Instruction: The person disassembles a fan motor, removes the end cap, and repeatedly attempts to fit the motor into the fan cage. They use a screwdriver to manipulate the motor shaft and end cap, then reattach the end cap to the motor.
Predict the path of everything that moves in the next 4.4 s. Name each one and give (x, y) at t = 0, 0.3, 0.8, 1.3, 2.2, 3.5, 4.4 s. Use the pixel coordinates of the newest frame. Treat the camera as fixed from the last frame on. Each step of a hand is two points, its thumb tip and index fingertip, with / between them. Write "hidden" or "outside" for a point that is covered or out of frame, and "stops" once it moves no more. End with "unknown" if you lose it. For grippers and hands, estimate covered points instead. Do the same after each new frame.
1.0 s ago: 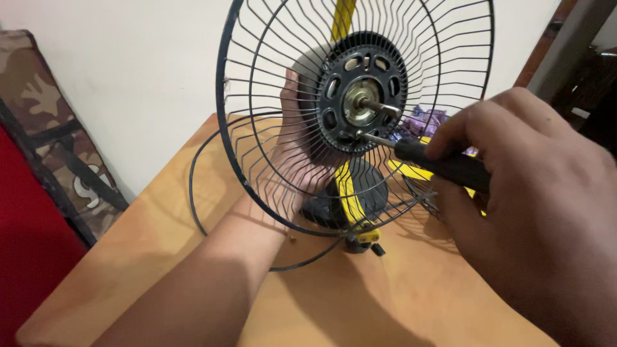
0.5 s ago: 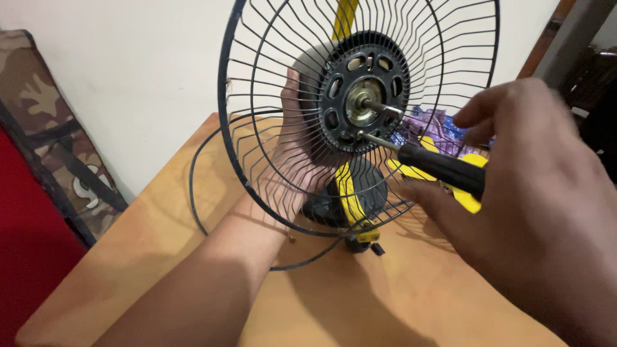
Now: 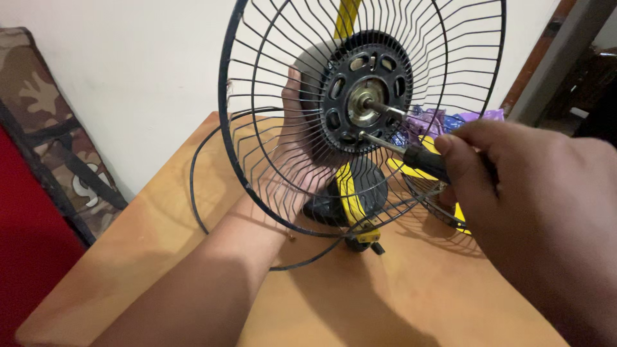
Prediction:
right hand: (444, 163)/(461, 154) (436, 196)/(453, 147) (432, 167)/(468, 124) (425, 162)/(444, 165) (428, 162)/(442, 172) (432, 153)/(437, 154) (408, 169)/(430, 155)

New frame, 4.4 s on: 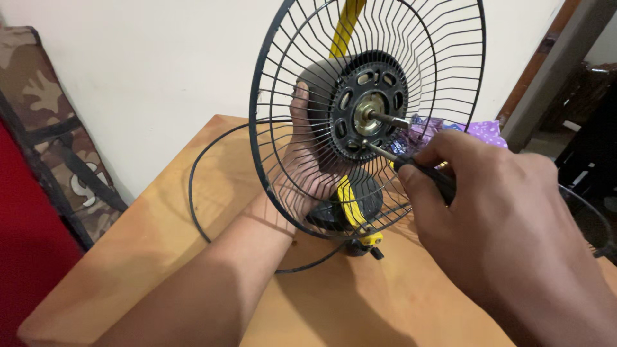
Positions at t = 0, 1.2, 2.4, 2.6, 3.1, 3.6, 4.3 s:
black-handled screwdriver: (415, 167) (554, 153) (478, 153) (479, 151) (476, 146) (498, 138) (466, 106)
small brass screw: (294, 242) (294, 242) hidden hidden hidden hidden (422, 99)
left hand: (298, 85)/(356, 82) (289, 88)/(348, 81) (288, 250)/(284, 239) (258, 208)/(259, 202) (419, 122)/(410, 106) (400, 88)/(397, 79) (406, 102)/(399, 76)
right hand: (409, 175)/(429, 164) (507, 159)/(513, 167) (433, 166)/(450, 162) (436, 169)/(453, 162) (430, 165)/(454, 161) (446, 153)/(481, 146) (425, 102)/(414, 112)

